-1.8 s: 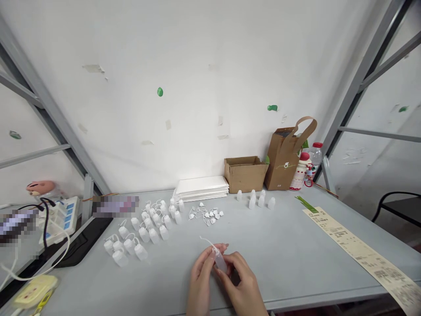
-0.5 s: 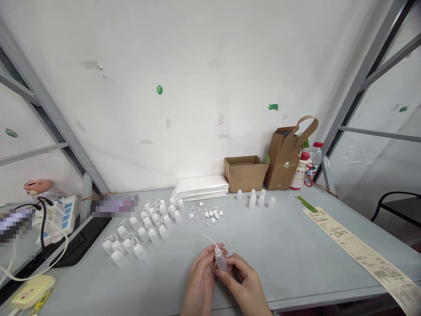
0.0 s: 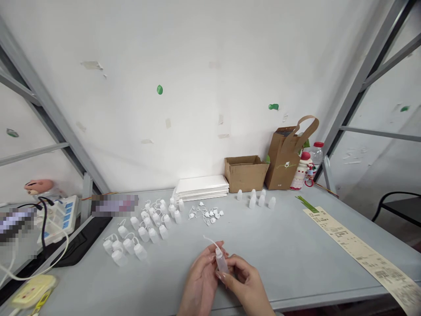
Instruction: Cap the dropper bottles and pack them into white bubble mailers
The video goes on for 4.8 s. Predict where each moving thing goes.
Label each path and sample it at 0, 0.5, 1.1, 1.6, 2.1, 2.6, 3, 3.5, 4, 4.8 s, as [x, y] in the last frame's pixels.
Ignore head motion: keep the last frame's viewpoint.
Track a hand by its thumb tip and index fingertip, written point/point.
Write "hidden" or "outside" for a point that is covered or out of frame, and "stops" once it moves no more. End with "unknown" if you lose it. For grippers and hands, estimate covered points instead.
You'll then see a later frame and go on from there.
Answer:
left hand: [214, 254]/[222, 244] [214, 252]/[221, 246] [219, 253]/[226, 246] [222, 252]/[226, 245] [221, 257]/[228, 246] [218, 255]/[227, 246] [217, 255]/[226, 246] [227, 256]/[224, 249] [223, 255]/[220, 243] [222, 253]/[222, 241]
right hand: [220, 271]/[219, 271] [220, 270]/[218, 269] [219, 267]/[221, 270] [219, 268]/[221, 270] [219, 269]/[220, 270] [219, 269]/[220, 270] [219, 269]/[220, 269] [220, 268]/[219, 265] [221, 265]/[218, 256] [220, 267]/[217, 258]

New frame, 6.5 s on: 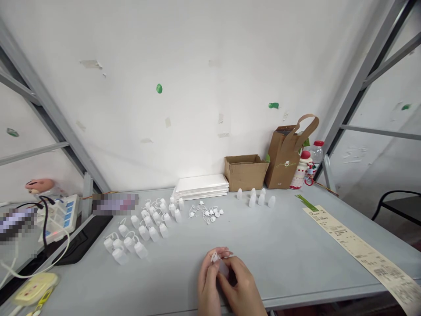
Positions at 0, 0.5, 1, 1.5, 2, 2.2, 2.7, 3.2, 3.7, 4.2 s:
left hand: [219, 256]/[224, 252] [218, 254]/[223, 248] [217, 255]/[225, 246] [215, 255]/[222, 243] [215, 255]/[216, 244] [215, 253]/[216, 244] [216, 253]/[216, 244] [218, 252]/[222, 246] [215, 244]/[225, 248] [221, 251]/[227, 249]
right hand: [220, 267]/[217, 267] [219, 269]/[217, 262] [218, 265]/[217, 259] [218, 264]/[218, 266] [217, 265]/[219, 271] [217, 265]/[219, 270] [217, 266]/[220, 272] [216, 270]/[222, 277] [219, 268]/[218, 273] [219, 265]/[216, 271]

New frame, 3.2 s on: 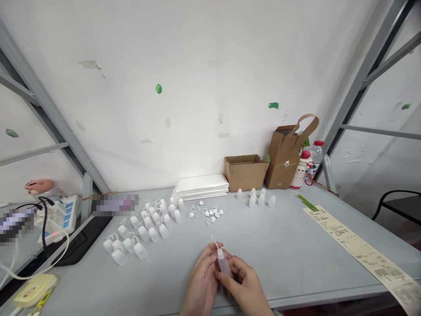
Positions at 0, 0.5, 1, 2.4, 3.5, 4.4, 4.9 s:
left hand: [218, 253]/[222, 247] [215, 244]/[225, 248] [221, 252]/[227, 249] [219, 256]/[226, 250] [220, 249]/[226, 249] [211, 219]/[212, 217] [217, 218]/[219, 214]
right hand: [216, 271]/[222, 278] [219, 269]/[218, 274] [219, 265]/[216, 272] [216, 266]/[215, 267] [218, 269]/[216, 274] [222, 263]/[220, 269] [220, 263]/[218, 271]

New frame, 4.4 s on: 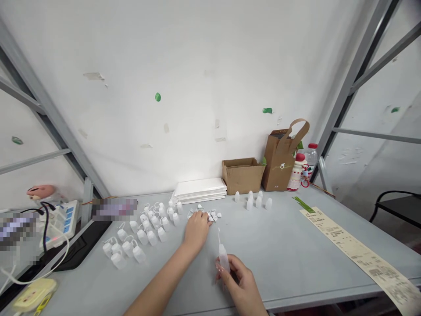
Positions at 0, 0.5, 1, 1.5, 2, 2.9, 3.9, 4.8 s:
translucent dropper bottle with tether: [224, 259] [222, 260] [222, 259] [227, 249] [217, 258] [219, 257] [216, 262] [219, 259]
white needle-tip bottle cap: [214, 219] [214, 218] [211, 215] [199, 243] [202, 247] [206, 246] [204, 252] [208, 249]
left hand: [209, 221]/[210, 220] [215, 221]/[217, 217] [212, 215]/[216, 213] [201, 242]/[202, 239] [208, 245]/[208, 245] [211, 244]/[212, 242] [207, 248]/[207, 250] [209, 245]/[208, 248]
right hand: [218, 264]/[217, 271] [217, 265]/[215, 272] [217, 264]/[216, 272] [228, 254]/[224, 240] [218, 267]/[216, 260] [218, 262]/[216, 256] [215, 268]/[212, 265] [220, 260]/[218, 270]

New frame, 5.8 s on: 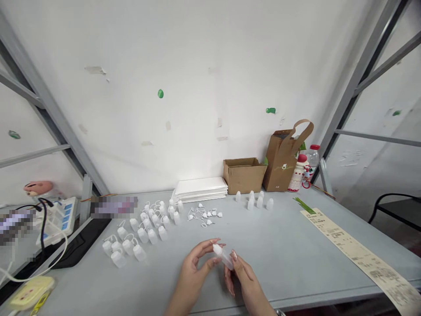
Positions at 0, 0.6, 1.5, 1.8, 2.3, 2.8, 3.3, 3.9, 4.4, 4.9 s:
translucent dropper bottle with tether: [224, 257] [225, 260] [222, 261] [218, 264] [217, 264] [216, 265] [218, 262] [221, 254] [164, 249] [150, 252]
white needle-tip bottle cap: [216, 248] [216, 252] [213, 254] [209, 257] [209, 257] [208, 258] [210, 256] [216, 246] [165, 243] [150, 245]
left hand: [219, 255]/[219, 244] [217, 260]/[217, 266] [195, 243]/[202, 238] [198, 245]/[205, 234] [198, 246]/[205, 236] [204, 249]/[210, 240] [204, 243]/[211, 248] [192, 263]/[193, 251] [190, 275]/[195, 264] [189, 280]/[195, 265]
right hand: [232, 253]/[226, 278] [232, 253]/[228, 278] [230, 256]/[227, 276] [225, 261]/[223, 277] [224, 261]/[223, 278] [222, 262]/[223, 280] [224, 260]/[222, 278] [219, 260]/[220, 258] [164, 255]/[168, 256] [151, 258]/[155, 257]

